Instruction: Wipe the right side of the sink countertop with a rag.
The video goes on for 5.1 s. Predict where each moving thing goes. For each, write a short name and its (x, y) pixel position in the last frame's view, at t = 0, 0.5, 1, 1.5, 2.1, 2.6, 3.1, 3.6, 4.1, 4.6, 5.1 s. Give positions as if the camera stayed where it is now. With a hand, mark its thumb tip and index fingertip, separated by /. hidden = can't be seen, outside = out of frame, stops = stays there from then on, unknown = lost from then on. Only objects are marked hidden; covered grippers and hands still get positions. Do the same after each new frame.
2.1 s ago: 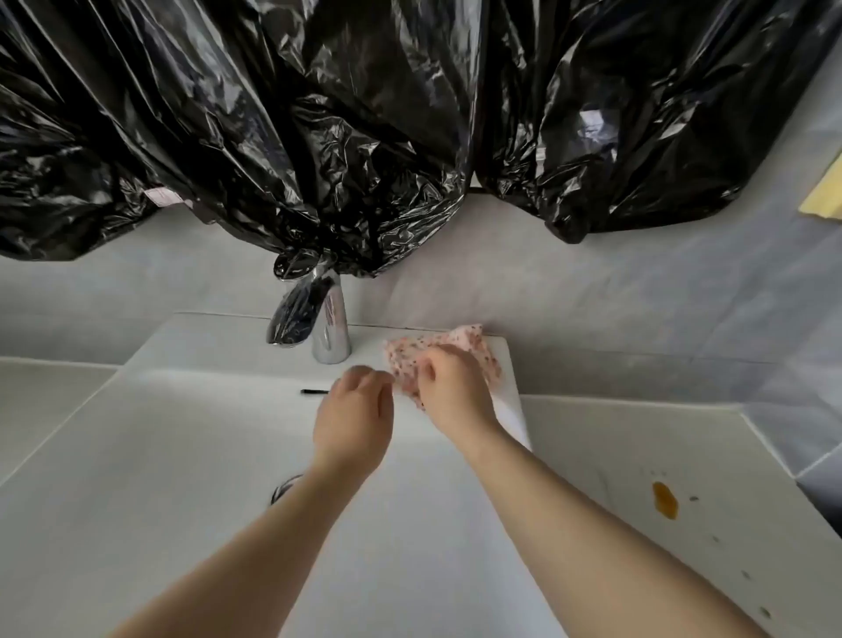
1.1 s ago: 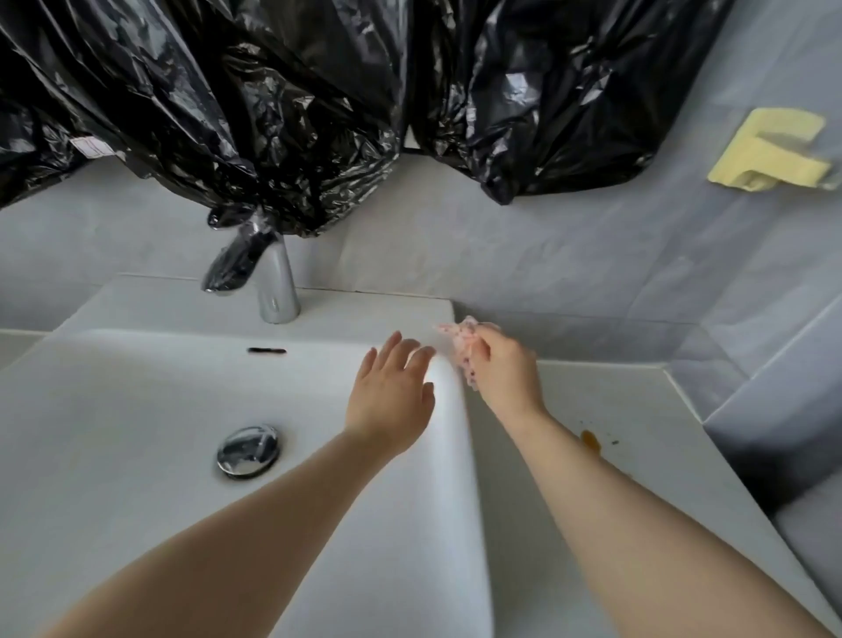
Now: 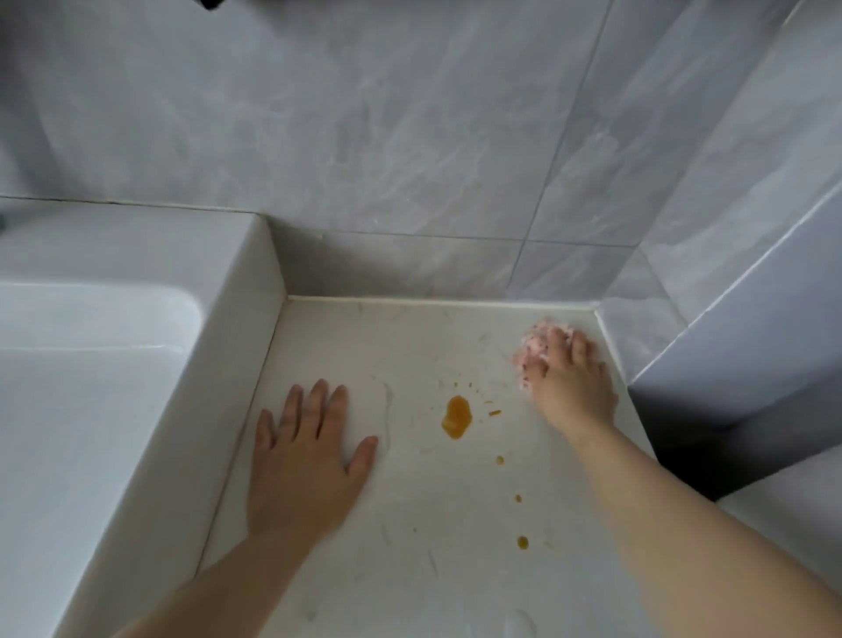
pink patterned rag: (553, 355) (540, 349) (521, 331) (438, 345) (566, 342) (399, 336) (439, 363) (525, 354) (580, 361) (597, 366) (596, 380)
left hand: (366, 437)/(335, 401) (366, 438)/(333, 406) (367, 436)/(335, 399) (327, 428)/(296, 411) stops
right hand: (527, 352)/(545, 325) (486, 344)/(491, 335) (480, 321)/(506, 302) (396, 345)/(402, 315) (508, 338)/(519, 311) (370, 346)/(367, 314) (392, 374)/(394, 332) (461, 358)/(472, 325) (522, 355)/(536, 328) (542, 362)/(552, 336) (543, 373)/(548, 341)

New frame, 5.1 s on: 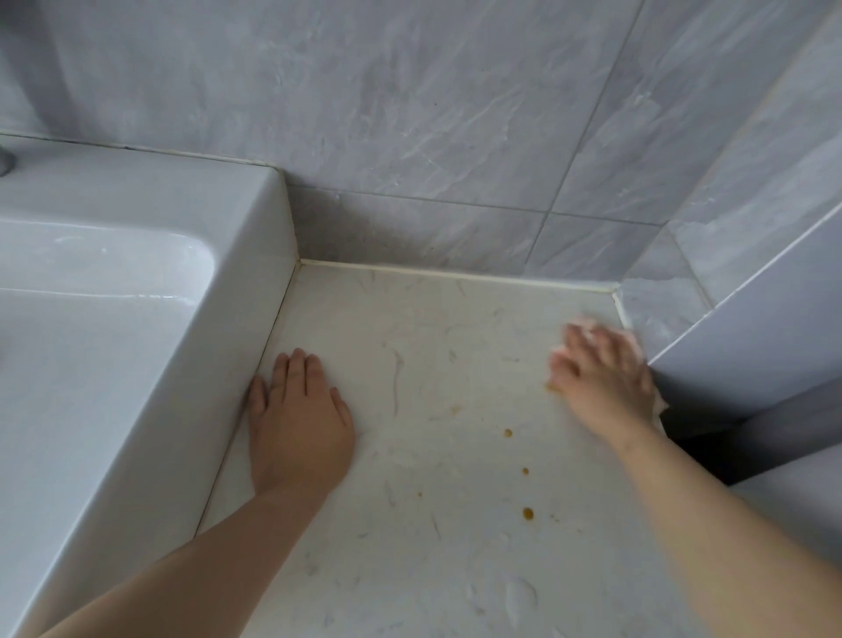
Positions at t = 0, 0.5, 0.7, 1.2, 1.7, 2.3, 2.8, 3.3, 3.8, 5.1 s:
pink patterned rag: (609, 362) (548, 347) (569, 352) (494, 388) (444, 454) (321, 371) (477, 376) (505, 389) (577, 403) (602, 404)
left hand: (330, 391)/(305, 377) (328, 392)/(303, 375) (328, 391)/(304, 376) (329, 390)/(305, 369) (307, 484)/(280, 451) (279, 489)/(266, 456) (289, 485)/(268, 458) (310, 483)/(278, 463) (308, 486)/(279, 461) (306, 491)/(277, 462)
right hand: (554, 352)/(561, 321) (519, 351)/(522, 321) (509, 360)/(514, 326) (446, 409)/(444, 359) (403, 492)/(396, 432) (268, 389)/(268, 344) (433, 382)/(441, 349) (423, 400)/(432, 354) (522, 394)/(527, 365) (546, 401)/(554, 357)

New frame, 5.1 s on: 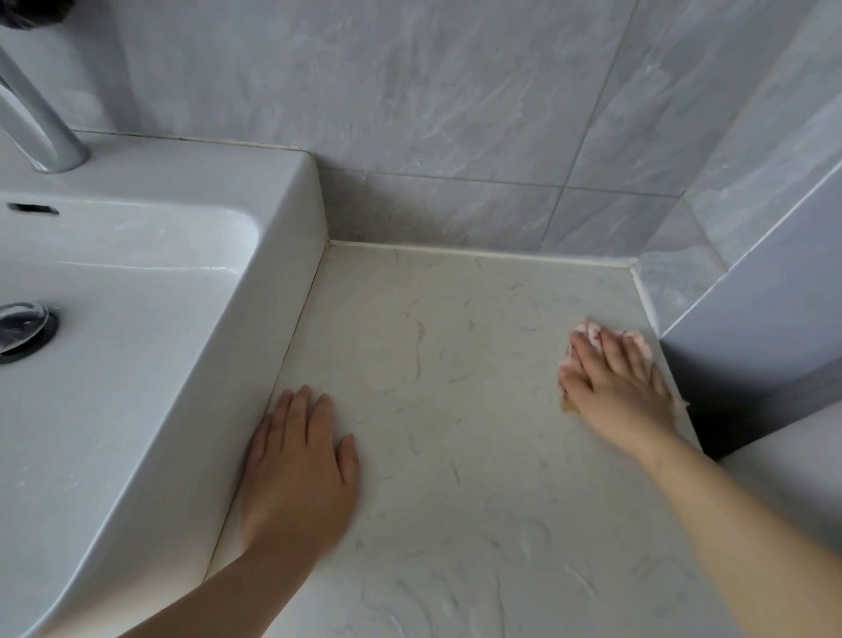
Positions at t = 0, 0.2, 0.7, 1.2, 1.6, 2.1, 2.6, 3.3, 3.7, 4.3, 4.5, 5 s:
pink patterned rag: (617, 367) (594, 424) (601, 403) (606, 407) (611, 413) (594, 422) (618, 413) (551, 490) (605, 503) (582, 361) (465, 432) (457, 471)
left hand: (340, 438)/(313, 417) (339, 438)/(313, 417) (340, 438)/(314, 418) (341, 439)/(314, 418) (341, 436)/(313, 415) (341, 438)/(314, 417) (343, 436)/(314, 397) (345, 487)/(322, 409) (346, 494)/(327, 418) (344, 505)/(317, 438) (338, 510)/(305, 455) (334, 509)/(307, 458)
right hand: (562, 365)/(571, 326) (540, 428)/(545, 388) (550, 408)/(553, 373) (550, 415)/(579, 357) (555, 396)/(568, 376) (530, 406)/(528, 370) (570, 390)/(582, 363) (494, 492)/(492, 454) (546, 507)/(536, 458) (540, 341)/(549, 314) (411, 435)/(408, 394) (418, 486)/(411, 441)

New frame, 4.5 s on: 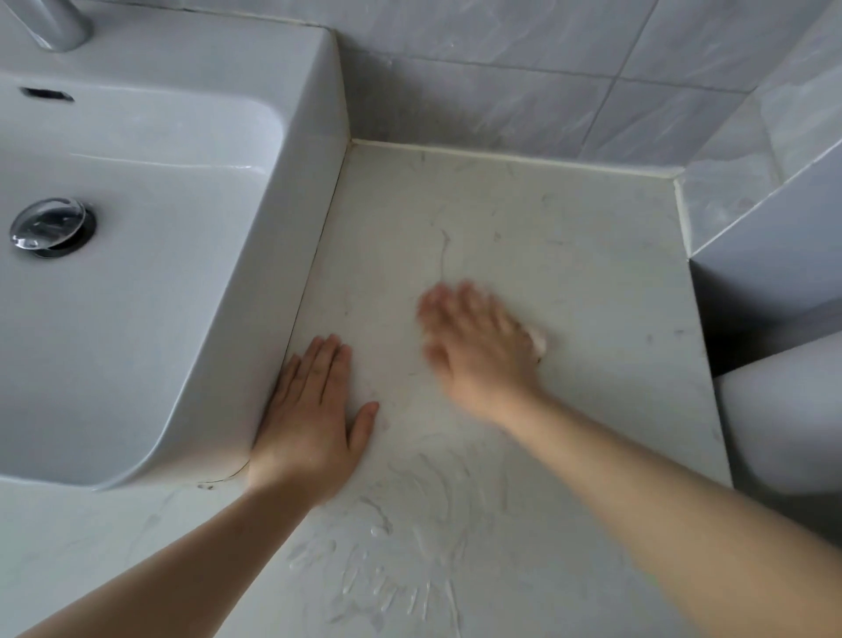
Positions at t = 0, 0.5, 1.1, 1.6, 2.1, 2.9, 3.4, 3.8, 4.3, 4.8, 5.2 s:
pink patterned rag: (484, 338) (474, 372) (534, 351) (380, 326) (364, 337) (575, 397) (632, 418) (686, 439) (632, 468) (563, 464) (655, 435)
left hand: (368, 398)/(336, 352) (364, 397)/(338, 354) (347, 456)/(337, 406) (317, 457)/(327, 414) (313, 456)/(325, 416) (316, 455)/(326, 415) (319, 454)/(326, 415) (316, 453)/(323, 414) (319, 460)/(325, 417) (346, 467)/(332, 408) (349, 460)/(327, 414)
right hand: (434, 338)/(431, 302) (439, 382)/(433, 344) (472, 337)/(487, 299) (327, 317)/(335, 273) (336, 334)/(334, 292) (500, 373)/(520, 331) (586, 387)/(611, 349) (641, 403)/(664, 367) (569, 438)/(594, 396) (518, 435)/(551, 395) (615, 403)/(645, 370)

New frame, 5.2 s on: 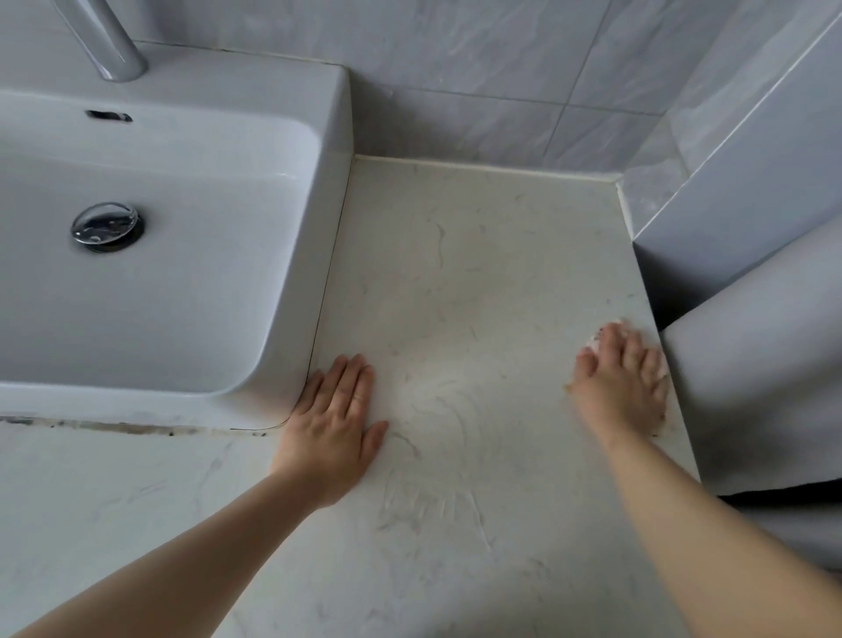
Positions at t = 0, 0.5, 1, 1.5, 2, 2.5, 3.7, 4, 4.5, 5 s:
pink patterned rag: (618, 374) (624, 333) (543, 337) (481, 378) (389, 420) (448, 383) (391, 414) (575, 452) (630, 507) (676, 538)
left hand: (379, 406)/(352, 379) (380, 406)/(351, 373) (376, 406)/(349, 375) (346, 452)/(340, 408) (297, 489)/(304, 443) (286, 485)/(284, 446) (307, 486)/(298, 448) (336, 497)/(306, 430) (347, 477)/(307, 427) (357, 503)/(318, 451)
right hand: (586, 350)/(606, 326) (578, 321)/(590, 294) (506, 326)/(519, 300) (428, 402)/(436, 363) (336, 443)/(342, 401) (394, 378)/(409, 343) (343, 425)/(349, 390) (529, 447)/(534, 396) (589, 490)/(584, 429) (631, 523)/(636, 465)

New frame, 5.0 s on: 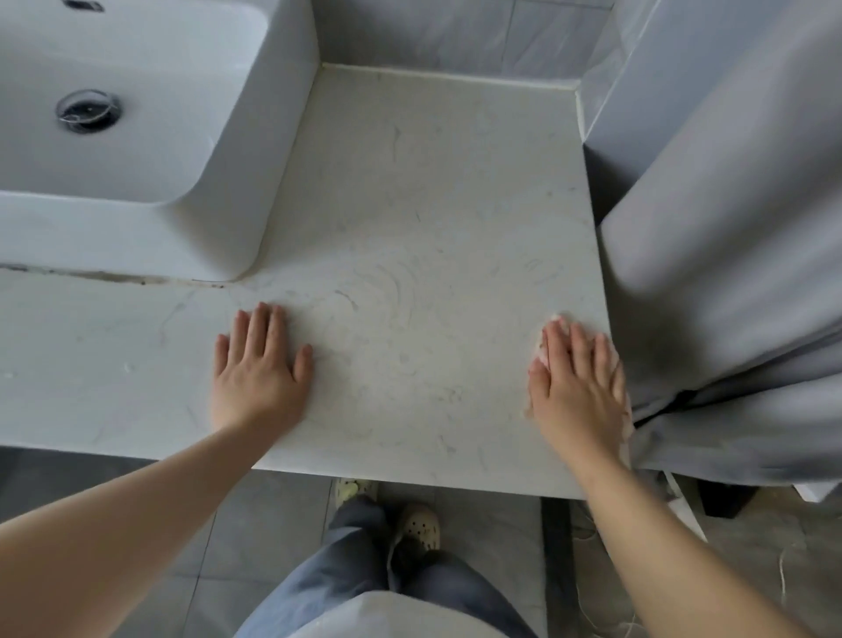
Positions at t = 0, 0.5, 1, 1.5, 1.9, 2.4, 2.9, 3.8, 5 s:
pink patterned rag: (579, 380) (570, 428) (438, 412) (430, 394) (395, 400) (404, 376) (351, 348) (343, 396) (300, 359)
left hand: (301, 341)/(270, 300) (302, 337)/(270, 295) (274, 358)/(263, 318) (273, 360)/(256, 322) (274, 360)/(256, 320) (261, 347)/(252, 319) (246, 340)/(247, 321) (244, 345)/(248, 332) (116, 425)/(140, 311)
right hand: (539, 365)/(554, 327) (511, 424)/(524, 386) (385, 412)/(399, 372) (401, 371)/(421, 327) (362, 392)/(375, 345) (360, 386)/(365, 341) (326, 355)/(325, 318) (292, 402)/(304, 358) (248, 346)/(293, 310)

